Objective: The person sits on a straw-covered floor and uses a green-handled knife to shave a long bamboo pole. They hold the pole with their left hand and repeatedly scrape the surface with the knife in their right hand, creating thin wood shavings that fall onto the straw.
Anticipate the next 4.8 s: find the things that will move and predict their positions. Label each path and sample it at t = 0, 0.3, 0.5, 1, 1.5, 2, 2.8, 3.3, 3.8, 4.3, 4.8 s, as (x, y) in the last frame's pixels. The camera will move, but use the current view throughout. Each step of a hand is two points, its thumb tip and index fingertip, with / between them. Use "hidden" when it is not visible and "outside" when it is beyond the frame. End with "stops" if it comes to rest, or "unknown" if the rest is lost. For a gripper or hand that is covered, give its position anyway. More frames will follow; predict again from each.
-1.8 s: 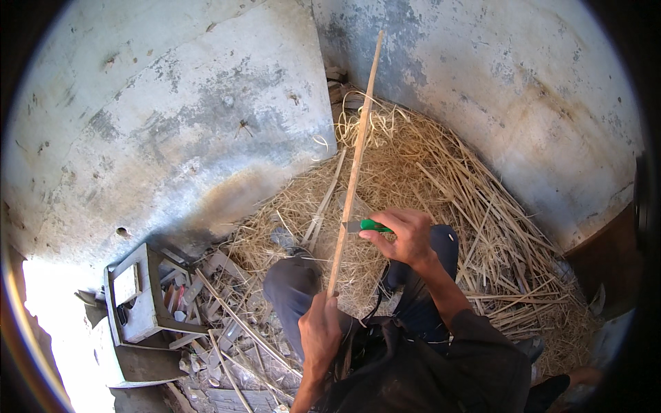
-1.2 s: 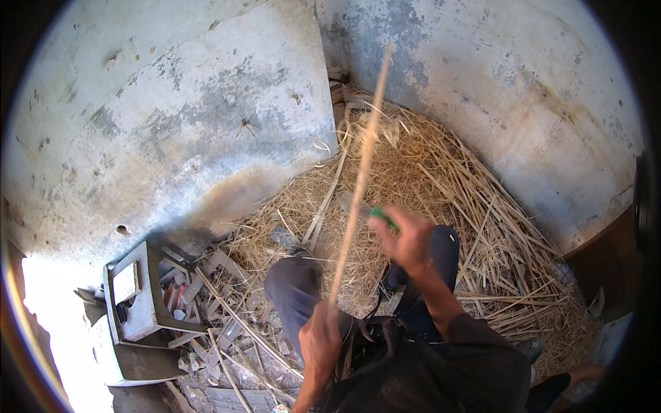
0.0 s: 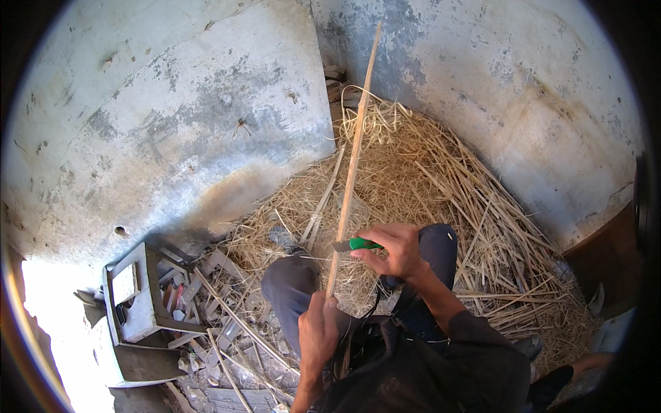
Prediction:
long split bamboo pole: (353, 168) (364, 190) (357, 186) (358, 184) (366, 210) (354, 172) (350, 157) (354, 164) (350, 175) (353, 200) (377, 203)
green-handled knife: (359, 244) (383, 204) (368, 230) (372, 216) (393, 172) (359, 252) (351, 262) (360, 238) (359, 222) (369, 185) (414, 156)
left hand: (329, 298)/(333, 299) (336, 314)/(337, 314) (331, 310)/(335, 312) (329, 313)/(331, 315) (333, 329)/(336, 330) (325, 296)/(344, 307) (336, 283)/(345, 290) (336, 292)/(345, 302) (334, 302)/(339, 310) (337, 316)/(343, 322) (340, 332)/(343, 337)
right hand: (352, 254)/(359, 239) (373, 210)/(380, 200) (361, 235)/(366, 222) (365, 222)/(371, 209) (388, 175)/(392, 171) (349, 260)/(356, 246) (342, 272)/(353, 255) (351, 248)/(360, 234) (352, 230)/(360, 219) (361, 188)/(366, 183) (401, 149)/(397, 151)

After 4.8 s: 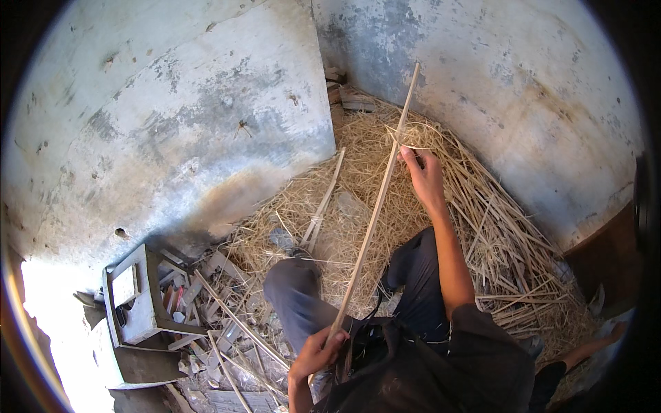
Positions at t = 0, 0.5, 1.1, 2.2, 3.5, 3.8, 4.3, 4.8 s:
long split bamboo pole: (379, 204) (326, 161) (343, 150) (343, 153) (347, 162) (374, 192) (371, 168) (363, 148)
green-handled knife: (416, 158) (364, 234) (347, 267) (348, 262) (353, 240) (401, 166) (381, 214) (371, 219)
left hand: (342, 334)/(345, 339) (328, 291)/(331, 297) (354, 284)/(349, 274) (343, 285)/(339, 279) (343, 303)/(336, 303) (353, 324)/(346, 323) (333, 301)/(342, 320) (338, 278)/(350, 278)
right hand: (403, 151)/(399, 153) (357, 241)/(360, 230) (341, 277)/(347, 259) (342, 273)/(349, 255) (346, 252)/(354, 234) (394, 169)/(399, 170) (358, 220)/(355, 216) (358, 227)/(359, 216)

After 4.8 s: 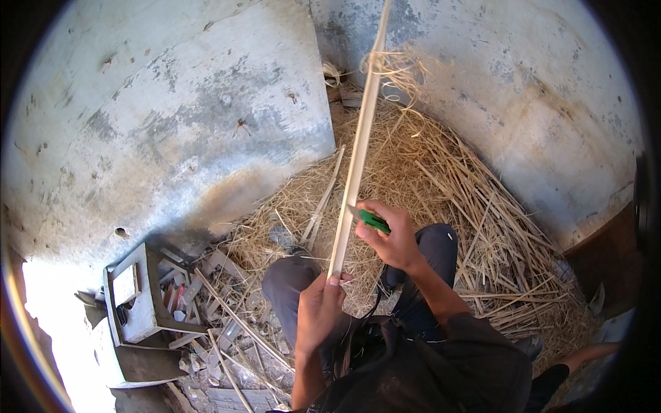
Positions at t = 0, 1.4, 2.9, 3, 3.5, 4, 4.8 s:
long split bamboo pole: (360, 147) (349, 146) (365, 202) (366, 202) (343, 162) (345, 152) (341, 157)
green-handled knife: (369, 218) (361, 241) (404, 159) (407, 165) (355, 252) (352, 260) (352, 258)
left hand: (335, 277)/(348, 277) (330, 277)/(341, 295) (335, 325)/(340, 341) (334, 326)/(340, 340) (324, 292)/(334, 306) (329, 284)/(339, 297) (326, 291)/(335, 302)
right hand: (355, 226)/(357, 215) (353, 253)/(357, 233) (388, 161)/(394, 156) (391, 161)/(394, 160) (348, 261)/(352, 244) (344, 270)/(351, 254) (344, 268)/(353, 250)

